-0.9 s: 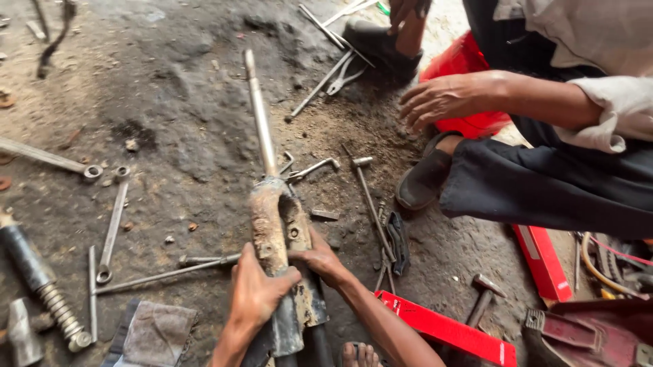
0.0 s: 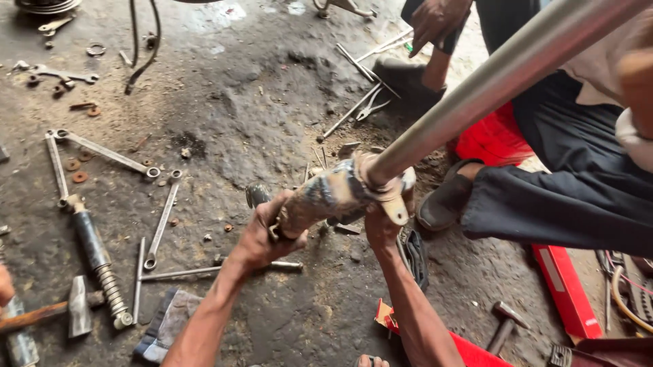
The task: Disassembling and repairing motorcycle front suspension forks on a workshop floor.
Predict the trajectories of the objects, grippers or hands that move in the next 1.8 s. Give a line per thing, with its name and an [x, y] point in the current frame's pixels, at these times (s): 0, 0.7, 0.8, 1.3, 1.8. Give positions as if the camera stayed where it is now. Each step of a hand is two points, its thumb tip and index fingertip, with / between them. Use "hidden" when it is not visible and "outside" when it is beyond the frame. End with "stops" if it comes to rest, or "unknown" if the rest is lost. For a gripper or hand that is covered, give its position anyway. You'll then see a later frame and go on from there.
rusty motorcycle front fork assembly: [357, 186] [323, 139] [323, 136] [355, 126] [435, 142]
left hand: [307, 237]/[305, 204] [291, 218]/[282, 189] [291, 214]/[282, 186] [294, 204]/[282, 176] [361, 181]/[356, 158]
right hand: [376, 196]/[385, 192] [345, 178]/[370, 148] [341, 177]/[366, 146] [353, 177]/[365, 161] [425, 185]/[441, 180]

